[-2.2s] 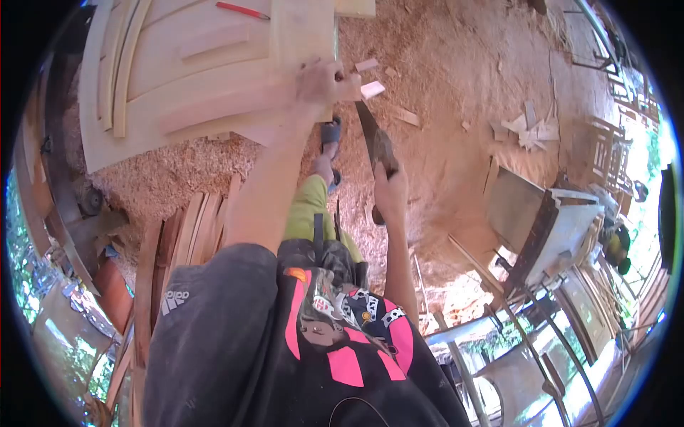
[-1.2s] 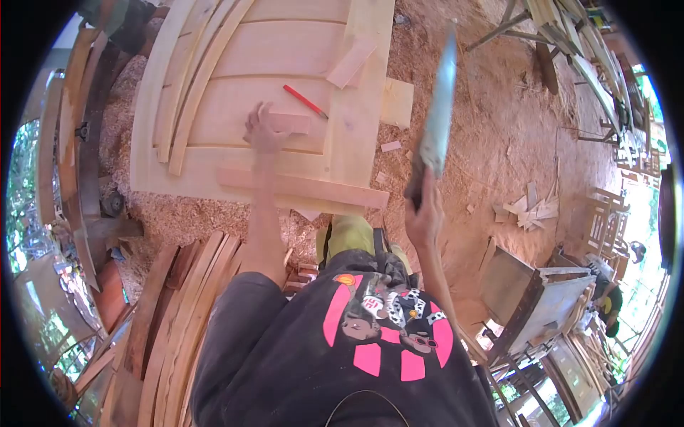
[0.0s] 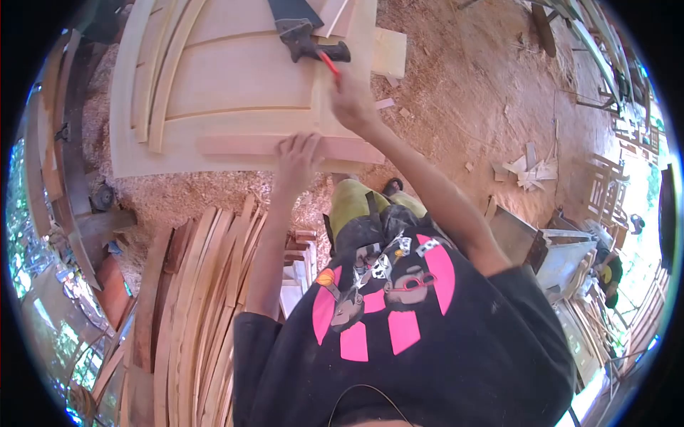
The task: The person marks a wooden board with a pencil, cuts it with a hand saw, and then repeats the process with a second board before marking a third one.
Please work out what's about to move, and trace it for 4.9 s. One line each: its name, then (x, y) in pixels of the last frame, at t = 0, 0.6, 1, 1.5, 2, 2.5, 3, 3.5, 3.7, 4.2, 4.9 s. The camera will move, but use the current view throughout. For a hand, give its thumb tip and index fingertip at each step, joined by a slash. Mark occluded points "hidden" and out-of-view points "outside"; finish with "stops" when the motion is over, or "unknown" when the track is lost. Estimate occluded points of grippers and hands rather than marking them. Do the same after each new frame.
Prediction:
red pencil: (330, 65) (395, 144) (390, 153) (386, 134) (387, 144) (388, 145) (376, 143) (376, 142) (379, 147) (382, 144) (413, 121)
short wooden block: (305, 149) (289, 143) (296, 150) (336, 150) (357, 149) (359, 149) (343, 161) (365, 151) (363, 150) (370, 150) (364, 149)
left hand: (317, 158)/(315, 135) (290, 160)/(271, 143) (294, 166)/(280, 145) (324, 165)/(322, 140) (340, 160)/(348, 137) (341, 159)/(346, 136) (319, 157)/(325, 137) (352, 161)/(360, 137) (363, 160)/(365, 139) (369, 160)/(373, 137) (367, 159)/(371, 137)
right hand: (333, 88)/(335, 85) (382, 152)/(384, 147) (388, 158)/(390, 150) (379, 148)/(382, 145) (377, 156)/(382, 153) (381, 155)/(384, 152) (379, 155)/(382, 153) (381, 156)/(383, 154) (380, 158)/(382, 156) (381, 153)/(382, 152) (407, 130)/(401, 134)

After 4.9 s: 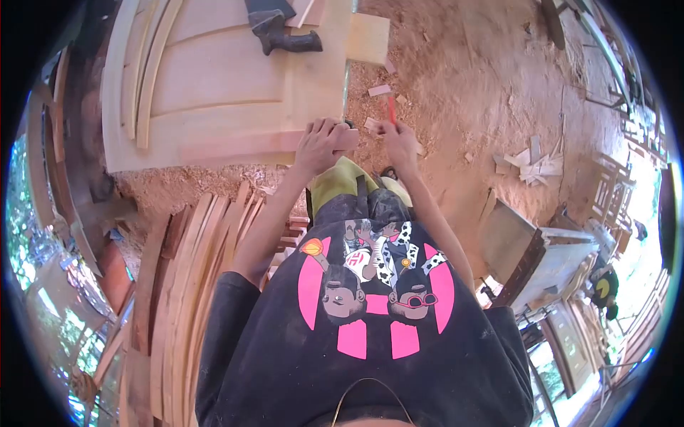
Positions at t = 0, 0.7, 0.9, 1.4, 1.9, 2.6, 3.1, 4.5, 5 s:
hand saw: (270, 19) (270, 19) (270, 19) (270, 19) (270, 19) (270, 19) outside (522, 88) (492, 148)
red pencil: (392, 110) (267, 124) (268, 128) (264, 126) (273, 125) (274, 68) (283, 74) stops
long pinkish wooden board: (269, 144) (259, 139) (261, 139) (259, 139) (261, 137) (264, 140) (277, 141) (312, 135) (340, 135)
short wooden block: (338, 140) (311, 142) (313, 142) (309, 142) (310, 140) (311, 139) (244, 96) (228, 85) (228, 85)
left hand: (342, 149)/(346, 127) (338, 146)/(345, 130) (340, 145)/(346, 132) (340, 139)/(344, 132) (340, 138)/(344, 132) (345, 147)/(350, 129) (261, 102)/(255, 80) (323, 148)/(331, 124) (343, 147)/(351, 121)
right hand: (384, 120)/(380, 123) (263, 136)/(269, 133) (266, 143)/(273, 139) (259, 140)/(267, 136) (267, 137)/(276, 132) (267, 79)/(266, 77) (293, 49)/(293, 37) (461, 138)/(472, 130) (465, 196)/(471, 191)

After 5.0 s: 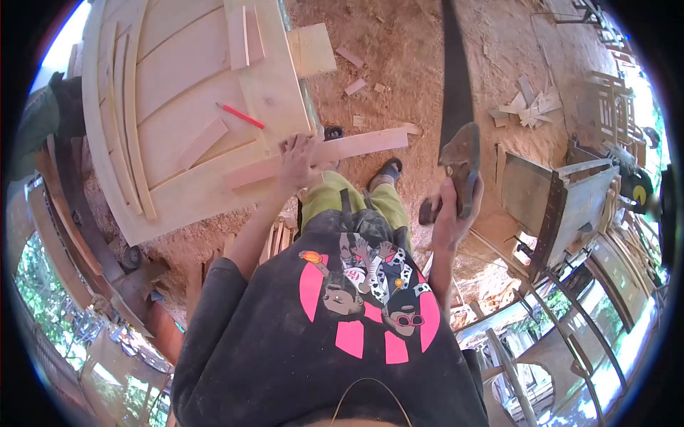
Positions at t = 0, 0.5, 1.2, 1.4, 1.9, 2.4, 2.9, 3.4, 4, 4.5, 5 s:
hand saw: (458, 123) (400, 192) (365, 249) (363, 255) (358, 258) (361, 265) (361, 259) (353, 249) (359, 269) (354, 254) (352, 242)
left hand: (326, 164)/(324, 137) (330, 165)/(327, 143) (338, 140)/(322, 139) stops
right hand: (449, 181)/(454, 173) (405, 249)/(414, 228) (367, 290)/(383, 265) (366, 293)/(381, 268) (365, 295)/(380, 272) (369, 299)/(383, 277) (368, 293)/(381, 270) (361, 289)/(376, 264) (366, 299)/(383, 275) (363, 290)/(378, 267) (359, 277)/(371, 255)

